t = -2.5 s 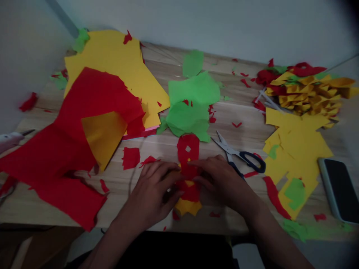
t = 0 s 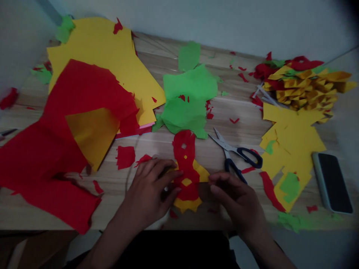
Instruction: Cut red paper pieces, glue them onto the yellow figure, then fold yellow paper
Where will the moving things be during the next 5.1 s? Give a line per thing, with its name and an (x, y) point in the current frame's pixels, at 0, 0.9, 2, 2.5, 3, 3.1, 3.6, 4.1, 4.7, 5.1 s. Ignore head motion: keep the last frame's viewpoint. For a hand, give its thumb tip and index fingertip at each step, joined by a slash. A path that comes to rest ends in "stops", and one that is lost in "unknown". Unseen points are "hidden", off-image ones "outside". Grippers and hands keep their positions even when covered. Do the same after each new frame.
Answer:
red and yellow paper figure: (187, 176) (186, 176) (186, 175) (186, 175) (183, 173) (183, 170) (173, 169) (161, 164) (176, 166) (179, 165)
left hand: (176, 185)/(182, 175) (174, 184)/(180, 178) (175, 186)/(181, 174) (174, 188)/(180, 183) (175, 187)/(179, 183) (172, 183)/(175, 178) (165, 173)/(162, 177) (142, 170)/(142, 171) (161, 173)/(167, 164) (162, 175)/(167, 171)
right hand: (209, 185)/(209, 179) (191, 196)/(194, 192) (191, 191)/(185, 186) (197, 188)/(200, 194) (202, 191)/(203, 197) (203, 192)/(205, 199) (195, 188)/(198, 193) (196, 193)/(199, 194) (202, 187)/(203, 193) (202, 178)/(205, 185)

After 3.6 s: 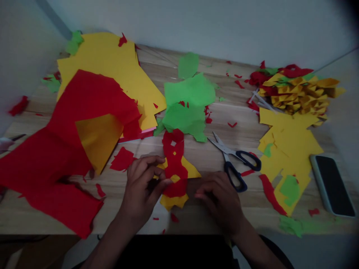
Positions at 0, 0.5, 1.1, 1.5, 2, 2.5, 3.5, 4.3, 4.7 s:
red and yellow paper figure: (175, 172) (163, 166) (177, 169) (181, 167) (180, 167) (179, 166) (175, 188) (176, 173) (175, 170)
left hand: (167, 176)/(164, 180) (145, 172)/(145, 174) (163, 176)/(169, 167) (164, 178)/(169, 174) (174, 178)/(176, 165) (168, 176)/(170, 169) (154, 178)/(162, 173) (159, 174)/(159, 165) (165, 172)/(159, 166)
right hand: (196, 191)/(199, 195) (197, 195)/(201, 197) (203, 189)/(205, 196) (203, 180)/(206, 187) (186, 193)/(182, 189) (201, 178)/(200, 182) (207, 187)/(201, 178) (200, 178)/(203, 179) (200, 163)/(198, 162)

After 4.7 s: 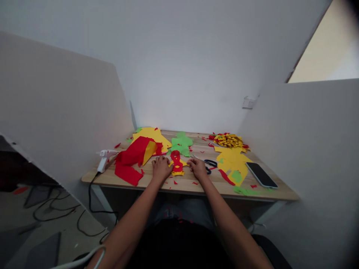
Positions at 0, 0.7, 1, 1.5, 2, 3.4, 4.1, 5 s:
red and yellow paper figure: (177, 164) (176, 160) (173, 156) (174, 157) (174, 158) (174, 156) (179, 156) (179, 158)
left hand: (172, 164)/(169, 164) (171, 159)/(168, 160) (168, 153)/(164, 156) (170, 155)/(165, 157) (170, 155)/(165, 157) (170, 156)/(168, 154) (174, 154)/(173, 155) (174, 156)/(173, 156)

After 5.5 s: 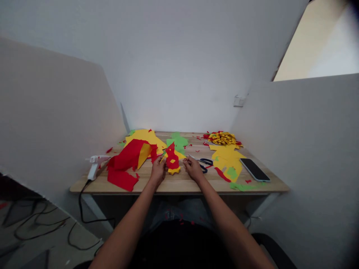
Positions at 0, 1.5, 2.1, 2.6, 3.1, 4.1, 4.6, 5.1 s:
red and yellow paper figure: (172, 159) (172, 159) (172, 159) (174, 159) (178, 164) (176, 164) (173, 170) (173, 170)
left hand: (166, 156)/(167, 158) (166, 156)/(166, 158) (166, 157)/(167, 157) (168, 157)/(167, 158) (174, 162)/(173, 159) (174, 162)/(173, 160) (159, 158)/(156, 161) (127, 178)/(122, 176)
right hand: (184, 161)/(184, 163) (185, 159)/(188, 166) (184, 160)/(186, 163) (184, 160)/(187, 163) (180, 161)/(179, 161) (181, 161)/(180, 161) (187, 161)/(188, 158) (147, 242)/(150, 242)

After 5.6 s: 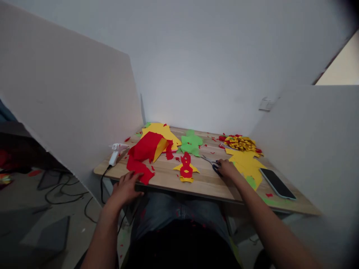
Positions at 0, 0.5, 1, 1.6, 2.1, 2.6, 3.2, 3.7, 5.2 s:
dark-handled scissors: (212, 163) (217, 155) (176, 199) (177, 196) (185, 188) (184, 180) (187, 177) (188, 179) (184, 176)
left hand: (140, 187)/(142, 174) (148, 163)/(150, 168) (157, 177)/(154, 177) (156, 178)/(156, 170) (165, 173)/(165, 173) (169, 162)/(170, 165) (173, 162)/(175, 164) stops
right hand: (219, 168)/(217, 163) (213, 162)/(215, 156) (172, 207)/(174, 204) (174, 203)/(177, 203) (188, 200)/(189, 185) (190, 193)/(189, 178) (191, 190)/(189, 174) (193, 192)/(191, 177) (192, 183)/(188, 174)

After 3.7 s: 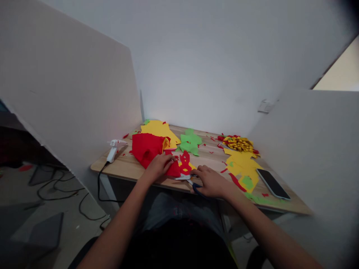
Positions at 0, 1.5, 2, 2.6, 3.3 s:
dark-handled scissors: (188, 178) (184, 174) (184, 174) (180, 174) (176, 174)
left hand: (173, 162)/(175, 162) (173, 161)/(173, 163) (171, 158)/(170, 161) (170, 158)/(169, 160) (168, 157)/(168, 158)
right hand: (192, 191)/(191, 176) (191, 181)/(187, 173) (189, 184)/(187, 173) (185, 184)/(184, 171) (180, 183)/(178, 170)

